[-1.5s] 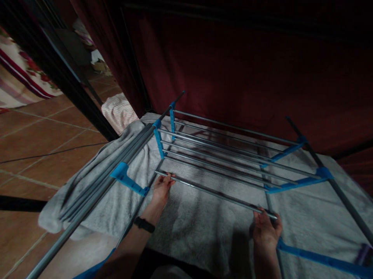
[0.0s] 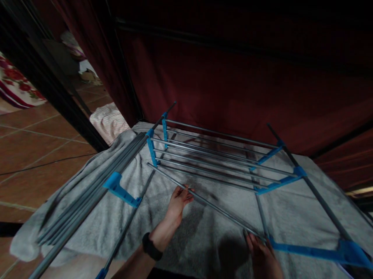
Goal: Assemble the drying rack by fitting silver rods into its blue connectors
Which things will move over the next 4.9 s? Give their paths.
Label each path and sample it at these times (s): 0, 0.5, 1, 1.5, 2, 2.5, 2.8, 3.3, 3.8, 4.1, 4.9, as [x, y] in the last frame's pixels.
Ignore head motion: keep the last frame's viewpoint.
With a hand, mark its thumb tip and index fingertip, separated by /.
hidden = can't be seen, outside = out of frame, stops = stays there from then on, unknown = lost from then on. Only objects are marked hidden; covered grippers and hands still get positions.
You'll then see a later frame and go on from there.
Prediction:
loose silver rod: [199, 198] [202, 203] [193, 181] [217, 184] [220, 192] [201, 197] [198, 200] stops
left hand: [190, 188]/[187, 188] [204, 201]/[201, 199] [214, 202]/[215, 195] [209, 202]/[209, 193] [212, 198]/[212, 191] [193, 197]/[194, 194] [191, 199]/[193, 198] [188, 202]/[190, 200] [185, 202]/[185, 200] [181, 202]/[182, 201] [181, 200]/[181, 196]

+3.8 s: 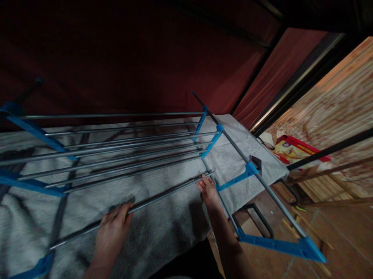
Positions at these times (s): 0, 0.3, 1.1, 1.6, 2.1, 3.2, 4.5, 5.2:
loose silver rod: [153, 199] [152, 201] [152, 198] [153, 198] [152, 202] hidden [171, 202] [171, 202]
right hand: [203, 175]/[206, 181] [203, 175]/[206, 181] [204, 176]/[206, 178] [205, 176]/[207, 181] [205, 177]/[206, 176] [198, 182]/[198, 186] [221, 195]/[218, 192] [221, 194]/[219, 191]

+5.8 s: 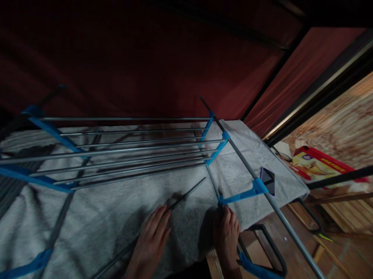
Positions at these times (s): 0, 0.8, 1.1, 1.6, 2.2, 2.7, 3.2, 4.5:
loose silver rod: [163, 215] [140, 232] [140, 232] [140, 232] [140, 232] [140, 232] [137, 234] [145, 234]
left hand: [164, 228]/[169, 211] outside/[135, 265] outside/[136, 263] outside/[137, 260] outside/[138, 257] outside/[137, 255] [121, 268]/[135, 240] [112, 265]/[121, 248]
right hand: [220, 216]/[222, 208] [186, 245]/[193, 221] [183, 261]/[171, 246] [184, 252]/[169, 243] [186, 251]/[169, 241] [193, 256]/[171, 241] [185, 250]/[176, 236] [205, 187]/[209, 186]

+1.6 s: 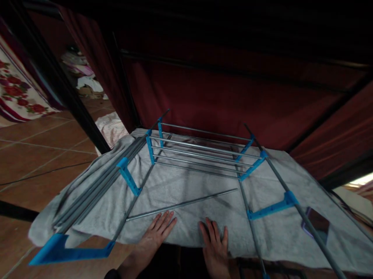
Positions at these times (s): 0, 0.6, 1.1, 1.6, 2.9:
left hand: [159, 231]/[178, 222] [162, 230]/[178, 221] [164, 232]/[176, 221] [168, 221]/[178, 208] [167, 212]/[171, 208]
right hand: [208, 242]/[199, 224] [210, 240]/[200, 222] [216, 250]/[201, 224] [210, 238]/[204, 223] [237, 189]/[240, 192]

